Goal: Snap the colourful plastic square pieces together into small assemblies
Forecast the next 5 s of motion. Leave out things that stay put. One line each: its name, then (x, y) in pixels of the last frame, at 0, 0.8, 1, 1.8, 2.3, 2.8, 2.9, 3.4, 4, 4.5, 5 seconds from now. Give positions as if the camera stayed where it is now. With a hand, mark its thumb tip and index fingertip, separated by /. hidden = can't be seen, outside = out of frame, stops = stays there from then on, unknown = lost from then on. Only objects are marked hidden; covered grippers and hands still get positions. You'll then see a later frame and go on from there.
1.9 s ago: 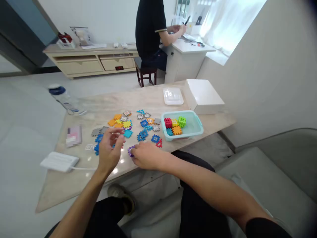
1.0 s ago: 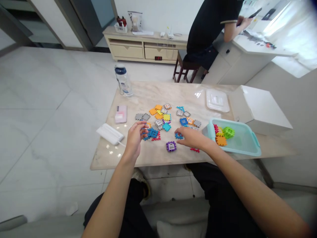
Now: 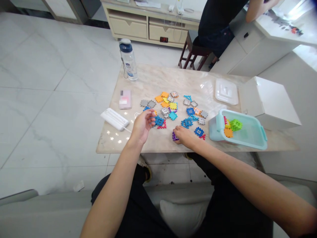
purple tile assembly with white lattice: (175, 136) (183, 124) (183, 125) (182, 126) (167, 125) (161, 128) (159, 128) (165, 126) (167, 127) (166, 126) (163, 128)
left hand: (153, 112)/(153, 111) (181, 122)/(184, 123) (182, 124)/(184, 122) (183, 125)/(184, 123) (173, 125)/(168, 124) (165, 126)/(160, 125) (163, 125)/(159, 125) (167, 124)/(164, 124) stops
right hand: (178, 141)/(176, 136) (179, 132)/(178, 117) (179, 134)/(177, 117) (179, 133)/(176, 120) (167, 132)/(162, 126) (163, 135)/(159, 125) (162, 135)/(158, 126) (168, 133)/(166, 125) (171, 131)/(170, 127) (171, 132)/(168, 122) (164, 133)/(159, 124)

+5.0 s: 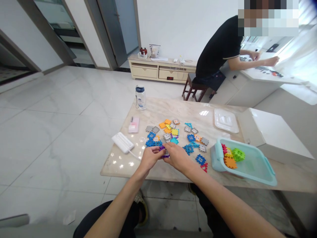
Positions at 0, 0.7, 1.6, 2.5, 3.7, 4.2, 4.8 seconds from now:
purple tile assembly with white lattice: (164, 152) (161, 163) (150, 161) (151, 157) stops
left hand: (168, 150)/(166, 150) (141, 139)/(135, 136) (134, 140)/(133, 136) (163, 141)/(163, 141) (162, 142)/(163, 141) (145, 137)/(147, 135) (152, 141)/(153, 138)
right hand: (165, 158)/(161, 148) (164, 168)/(159, 160) (153, 165)/(150, 158) (184, 168)/(181, 160) (192, 148)/(189, 144) (166, 149)/(165, 144) (167, 150)/(168, 142)

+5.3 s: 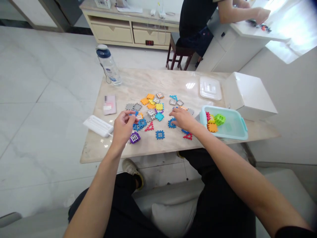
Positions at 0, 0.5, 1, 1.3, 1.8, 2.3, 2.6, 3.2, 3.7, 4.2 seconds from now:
blue square tile: (172, 124) (172, 124) (156, 129) (152, 129) (152, 130) (153, 128) (157, 130) (158, 131) (156, 131) (166, 124)
left hand: (135, 117)/(135, 113) (134, 114)/(133, 112) (153, 126)/(152, 128) (152, 127)/(149, 132) (154, 127)/(150, 131) (151, 125)/(149, 127) (156, 135)/(153, 125) (158, 138)/(157, 127) (156, 138)/(155, 128) (152, 130)/(151, 122)
right hand: (169, 125)/(169, 118) (174, 125)/(173, 120) (158, 136)/(155, 127) (155, 137)/(150, 127) (154, 137)/(150, 128) (155, 136)/(155, 127) (159, 137)/(160, 128) (160, 138)/(160, 128) (159, 138)/(157, 129) (166, 131)/(164, 123)

